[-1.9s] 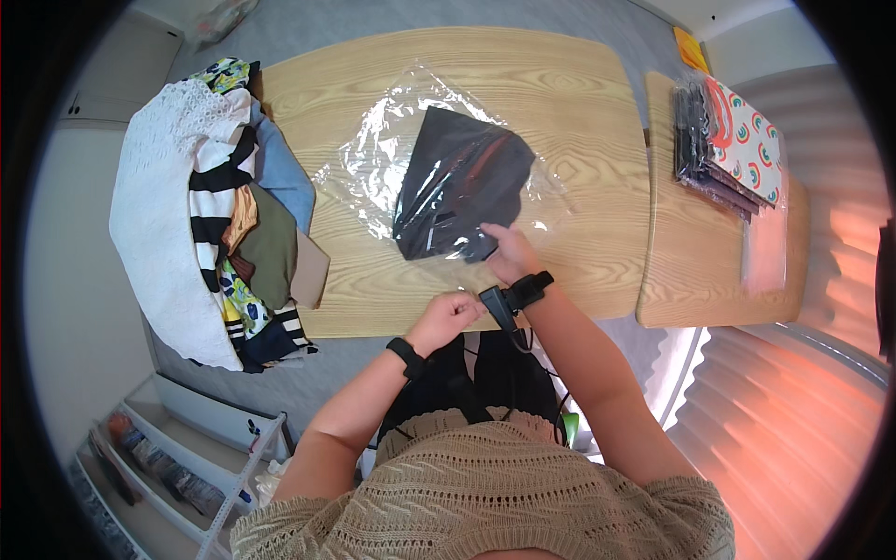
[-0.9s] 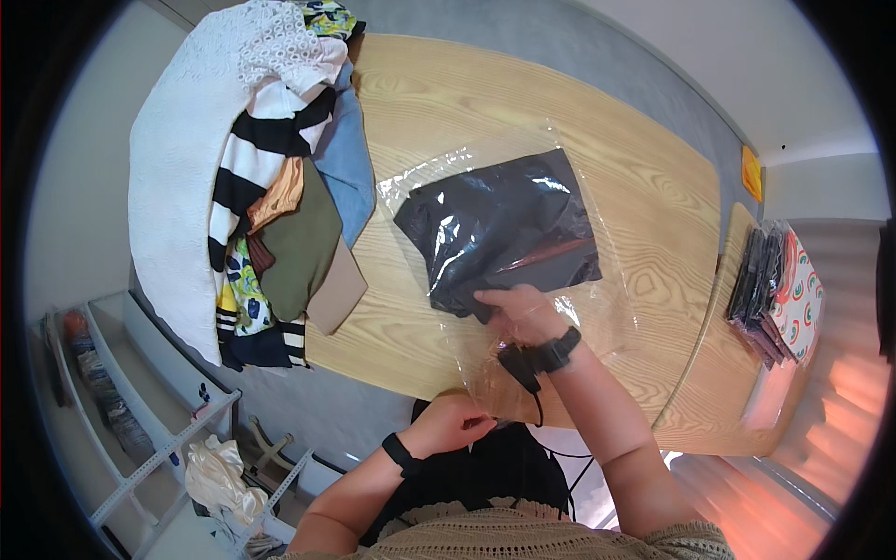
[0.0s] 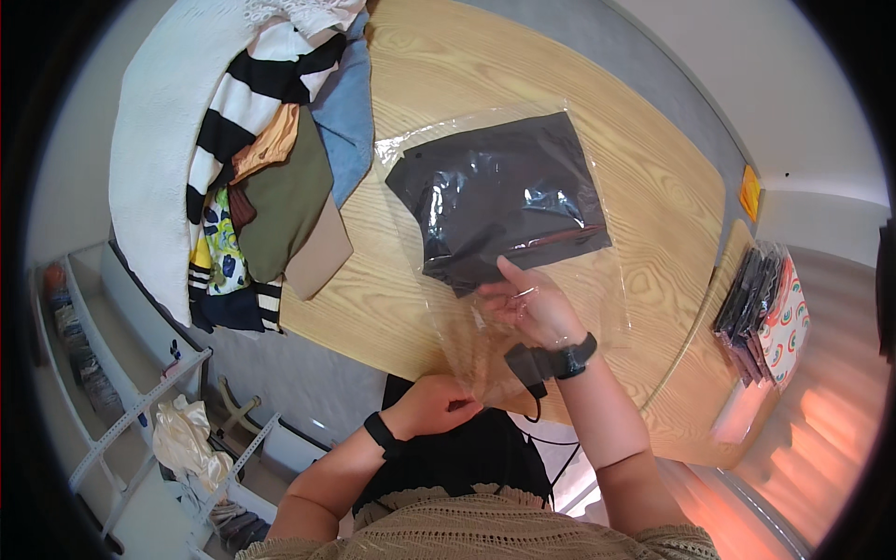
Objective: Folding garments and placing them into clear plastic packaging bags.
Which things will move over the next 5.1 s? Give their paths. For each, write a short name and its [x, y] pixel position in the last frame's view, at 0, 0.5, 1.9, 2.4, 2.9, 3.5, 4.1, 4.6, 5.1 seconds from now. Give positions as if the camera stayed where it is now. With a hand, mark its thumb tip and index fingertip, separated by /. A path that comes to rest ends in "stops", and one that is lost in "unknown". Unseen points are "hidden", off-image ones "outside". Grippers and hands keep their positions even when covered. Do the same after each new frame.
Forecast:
dark folded T-shirt with red logo: [500, 200] [497, 200] [488, 189] [501, 184] [559, 358] [524, 276] [522, 278] [524, 278] [670, 177]
clear plastic bag: [507, 245] [512, 244] [512, 247] [497, 238] [565, 374] [537, 230] [538, 235] [534, 238] [666, 125]
left hand: [478, 410]/[467, 409] [481, 413]/[474, 411] [402, 318]/[419, 282] [429, 283]/[460, 257] [451, 287]/[463, 285] [409, 281]/[402, 259] [420, 310]/[411, 284] [476, 145]/[475, 152] [533, 38]/[539, 54]
right hand: [509, 258]/[500, 276] [476, 302]/[462, 244] [592, 358]/[583, 347] [615, 310]/[603, 317] [772, 343]/[761, 357] [639, 303]/[632, 294] [610, 301]/[608, 296] [640, 234]/[626, 230] [761, 260]/[745, 246]

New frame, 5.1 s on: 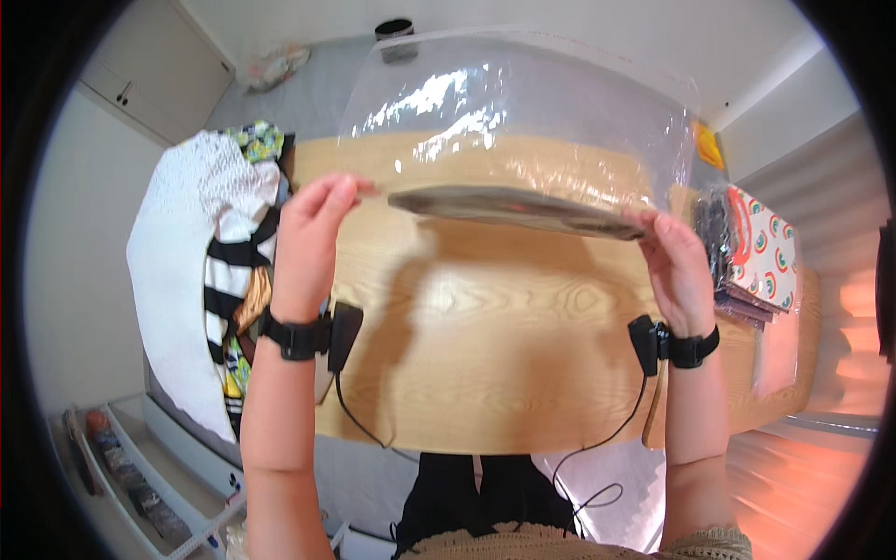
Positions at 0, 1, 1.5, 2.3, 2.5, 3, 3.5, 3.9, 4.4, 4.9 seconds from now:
dark folded T-shirt with red logo: [515, 210] [510, 213] [505, 296] [503, 302] [501, 308] [499, 313] [493, 312] [496, 309] stops
clear plastic bag: [515, 161] [542, 237] [505, 324] [504, 333] [501, 312] [503, 314] [500, 313] [498, 309] stops
left hand: [350, 184]/[368, 186] [378, 293]/[389, 282] [414, 375]/[442, 359] [422, 355]/[430, 363] [415, 341]/[423, 363] [413, 334]/[419, 363] [411, 334]/[419, 361] [493, 317]/[497, 281] stops
right hand: [658, 220]/[638, 217] [641, 309]/[632, 300] [593, 371]/[572, 347] [590, 363]/[581, 357] [592, 346]/[588, 359] [632, 367]/[626, 359] [508, 329]/[513, 294] [504, 320]/[510, 286] stops

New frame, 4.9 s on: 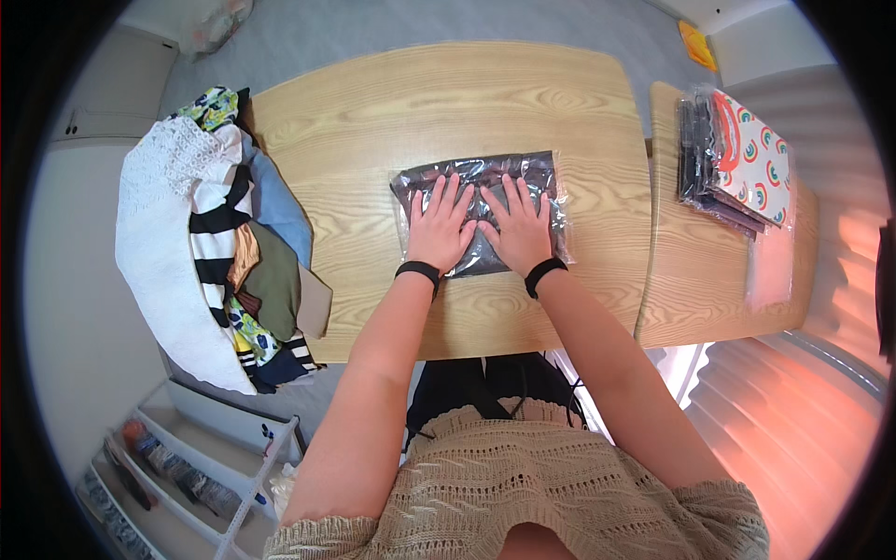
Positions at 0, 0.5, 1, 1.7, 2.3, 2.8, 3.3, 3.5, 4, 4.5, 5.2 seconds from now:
dark folded T-shirt with red logo: [477, 211] [479, 215] [481, 211] [479, 205] [484, 261] [481, 240] [478, 242] [480, 247] [552, 267] [655, 311] [744, 158]
clear plastic bag: [480, 211] [480, 215] [484, 211] [479, 205] [487, 262] [481, 240] [478, 242] [479, 247] [552, 267] [656, 312] [743, 157]
left hand: [473, 222]/[471, 186] [470, 232]/[477, 199] [471, 228]/[478, 195] [423, 268]/[425, 241] [381, 254]/[376, 259] [383, 236]/[373, 230] [403, 262]/[400, 272] [405, 264]/[404, 274] [438, 274]/[436, 277] [572, 291]/[557, 298] [681, 135]/[672, 132]
right hand: [483, 224]/[487, 189] [485, 229]/[500, 188] [487, 227]/[502, 184] [554, 263]/[545, 239] [586, 263]/[585, 253] [570, 235]/[571, 230] [541, 248]/[548, 251] [540, 255]/[543, 253] [637, 298]/[635, 278] [706, 320]/[701, 314] [772, 198]/[772, 188]

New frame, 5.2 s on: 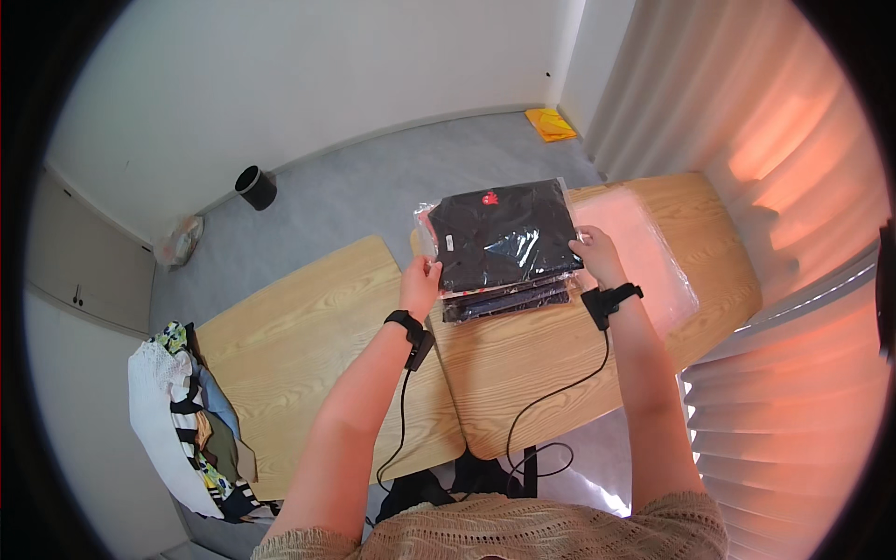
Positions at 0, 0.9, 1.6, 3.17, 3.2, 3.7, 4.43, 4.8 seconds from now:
white lace-trimmed top: [157, 427] [157, 427] [167, 435] [265, 513] [263, 516] [269, 455] [149, 428] [187, 461]
left hand: [435, 262]/[432, 264] [296, 343]/[299, 337] [210, 463]/[200, 461] [159, 494]/[160, 484] [159, 496]/[160, 487] [159, 411]/[156, 406] [68, 396]/[67, 385] [66, 400]/[67, 390]
right hand: [567, 242]/[570, 230] [620, 319]/[614, 316] [533, 474]/[531, 452] [438, 465]/[424, 445] [443, 461]/[428, 440] [395, 347]/[409, 330] [257, 379]/[250, 341] [285, 426]/[299, 412]

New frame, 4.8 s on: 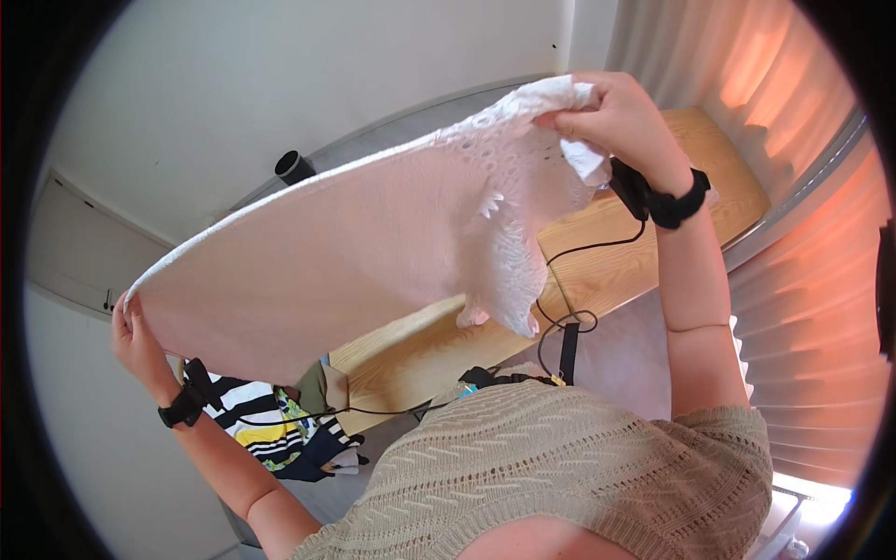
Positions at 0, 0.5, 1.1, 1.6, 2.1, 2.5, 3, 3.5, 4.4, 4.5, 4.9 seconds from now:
white lace-trimmed top: [371, 245] [399, 276] [367, 295] [409, 293] [425, 298] [427, 297] [432, 308] [428, 311] [426, 303] stops
left hand: [129, 297]/[131, 291] [158, 352]/[159, 346] [208, 347]/[212, 342] [315, 318]/[309, 301] [382, 414]/[381, 395] [389, 418]/[389, 404] [394, 411]/[392, 408] [385, 424]/[384, 417] [384, 405]/[386, 392] [385, 407]/[387, 395] [356, 392]/[351, 382]
right hand: [549, 115]/[551, 115] [623, 174]/[607, 150] [560, 135]/[550, 120] [489, 210]/[487, 205] [591, 367]/[588, 365] [542, 314]/[543, 316] [559, 313]/[563, 315] [571, 294]/[564, 298] [555, 280]/[563, 265] [559, 286]/[566, 274] [527, 298]/[511, 285]

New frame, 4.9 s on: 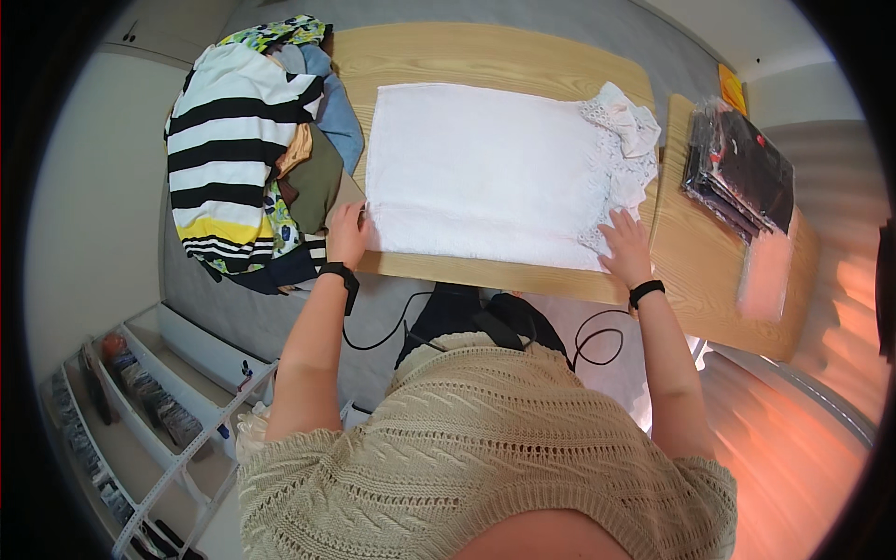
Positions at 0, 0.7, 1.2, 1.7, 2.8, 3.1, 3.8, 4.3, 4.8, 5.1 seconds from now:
white lace-trimmed top: [507, 175] [503, 170] [503, 166] [499, 174] [504, 200] stops
left hand: [363, 221]/[363, 206] [370, 192]/[364, 189] [357, 142]/[354, 129] [395, 99]/[402, 89] [376, 186]/[380, 180] [379, 181]/[385, 177] [384, 195]/[389, 185] [383, 191]/[387, 182] [378, 182]/[360, 182] [373, 176]/[365, 176]
right hand: [607, 252]/[604, 229] [603, 218]/[608, 209] [626, 157]/[629, 143] [610, 119]/[602, 99] [613, 221]/[601, 201] [625, 219]/[618, 196] [567, 235]/[568, 224] [556, 217]/[564, 211] [626, 197]/[631, 184] [687, 242]/[688, 233]

